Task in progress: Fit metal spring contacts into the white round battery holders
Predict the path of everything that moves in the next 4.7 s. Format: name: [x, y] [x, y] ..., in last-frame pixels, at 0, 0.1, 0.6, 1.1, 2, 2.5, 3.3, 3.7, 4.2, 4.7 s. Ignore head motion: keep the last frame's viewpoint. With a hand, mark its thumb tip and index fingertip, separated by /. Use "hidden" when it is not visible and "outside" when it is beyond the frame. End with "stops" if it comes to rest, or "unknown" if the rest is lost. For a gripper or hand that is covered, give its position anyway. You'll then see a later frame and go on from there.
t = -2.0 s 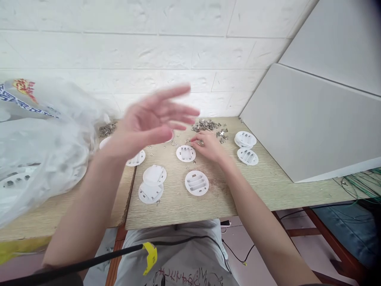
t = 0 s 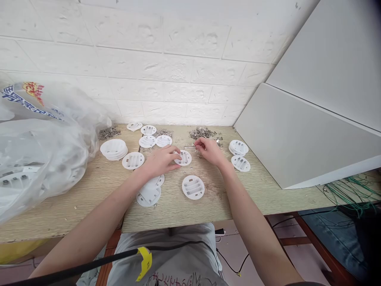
white round battery holder: [183, 158] [183, 158] [182, 158] [182, 158] [176, 146] [177, 151] [181, 150] [182, 155] [183, 151] [190, 147]
thin wooden stick: [190, 146] [191, 146] [188, 148] [189, 151] [182, 146] [183, 149] [184, 142] [189, 147] [196, 154] [202, 160]
left hand: [180, 164]/[182, 161] [181, 162]/[183, 155] [182, 164]/[183, 145] [182, 165]/[183, 145] [174, 137]/[176, 142] [177, 139]/[179, 147] [187, 150]/[182, 138] [192, 164]/[188, 136] [190, 160]/[187, 147] [181, 148]/[181, 140]
right hand: [197, 146]/[194, 147] [200, 145]/[193, 143] [191, 147]/[189, 150] [187, 151]/[185, 153] [183, 147]/[180, 150] [184, 148]/[179, 149] [182, 145]/[179, 147] [183, 153]/[180, 149] [184, 149]/[183, 145] [192, 138]/[193, 140]

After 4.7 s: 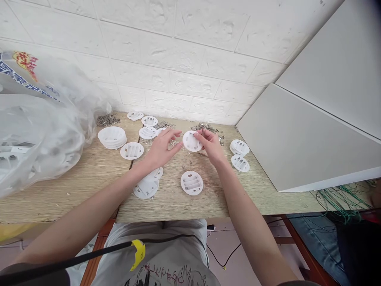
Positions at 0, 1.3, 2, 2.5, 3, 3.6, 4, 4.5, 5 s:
white round battery holder: [192, 141] [244, 144] stops
white round battery holder: [192, 183] [186, 180] [180, 142] [179, 147] [179, 147] [179, 149] stops
thin dark metal tool: hidden [198, 141] [210, 140] [208, 138] [201, 137] [198, 140] [194, 145] [195, 143] [204, 138]
left hand: [183, 142]/[183, 134] [190, 173]/[195, 172] [180, 141]/[179, 134] [181, 146]/[177, 139] [181, 146]/[174, 141] [182, 146]/[175, 143] [184, 145]/[177, 142] [185, 143]/[183, 141] [183, 148]/[182, 142]
right hand: [195, 133]/[196, 135] [271, 132]/[258, 134] [209, 143]/[208, 144] [204, 137]/[203, 141] [191, 138]/[191, 142] [187, 141]/[182, 139] [184, 144]/[178, 144] [186, 142]/[181, 142] [189, 135]/[187, 138]

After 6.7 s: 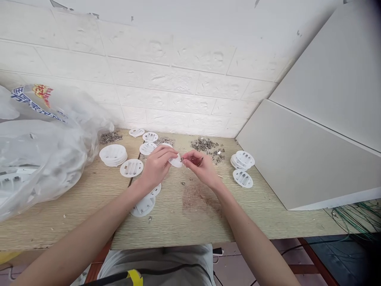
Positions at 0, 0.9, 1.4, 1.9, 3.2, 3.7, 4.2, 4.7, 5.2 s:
white round battery holder: [175, 160] [176, 161] [175, 164] [177, 160] [178, 171] [177, 170] [183, 160] [182, 164] [179, 157]
thin dark metal tool: [197, 161] [191, 163] [191, 167] [205, 157] [191, 158] hidden hidden hidden [198, 158]
left hand: [175, 156]/[179, 159] [173, 156]/[178, 160] [169, 157]/[177, 161] [176, 159]/[179, 156] [183, 162]/[181, 167] [180, 163]/[181, 165] [184, 156]/[188, 157] [181, 152]/[183, 158] [179, 150]/[180, 154]
right hand: [181, 160]/[181, 160] [182, 160]/[181, 161] [179, 162]/[180, 164] [189, 153]/[190, 153] [178, 162]/[181, 161] [181, 159]/[182, 161] [187, 156]/[188, 155] [182, 159]/[184, 159] [199, 160]/[195, 156]

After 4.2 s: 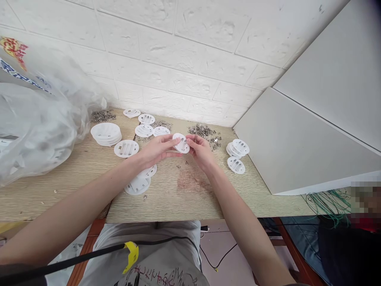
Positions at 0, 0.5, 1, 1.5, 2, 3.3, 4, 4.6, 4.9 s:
thin wooden stick: hidden hidden hidden hidden [199, 155] [183, 147] [183, 147] [182, 143] [183, 143]
left hand: [182, 139]/[186, 140] [179, 134]/[181, 141] [177, 132]/[177, 137] [175, 131]/[176, 136] [176, 132]/[176, 137] [180, 133]/[181, 143] [182, 135]/[181, 143] [177, 130]/[179, 139] [178, 131]/[179, 138]
right hand: [185, 139]/[186, 139] [180, 142]/[181, 143] [195, 145]/[192, 141] [196, 151]/[199, 154] [195, 153]/[196, 156] [184, 147]/[180, 147] [184, 147]/[181, 151] [186, 144]/[182, 145] [185, 144]/[182, 145]

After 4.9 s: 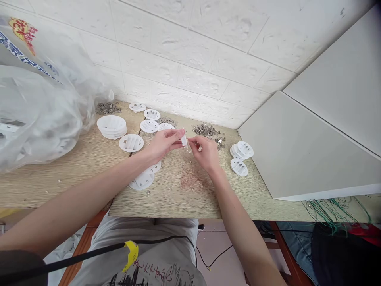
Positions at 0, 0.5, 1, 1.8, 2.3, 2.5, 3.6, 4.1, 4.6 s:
left hand: [186, 129]/[186, 136] [187, 129]/[186, 136] [187, 131]/[187, 136] [188, 128]/[190, 134] [187, 131]/[190, 137] [189, 134]/[190, 137] [189, 130]/[189, 136] [189, 136]/[191, 130] [184, 141]/[183, 139]

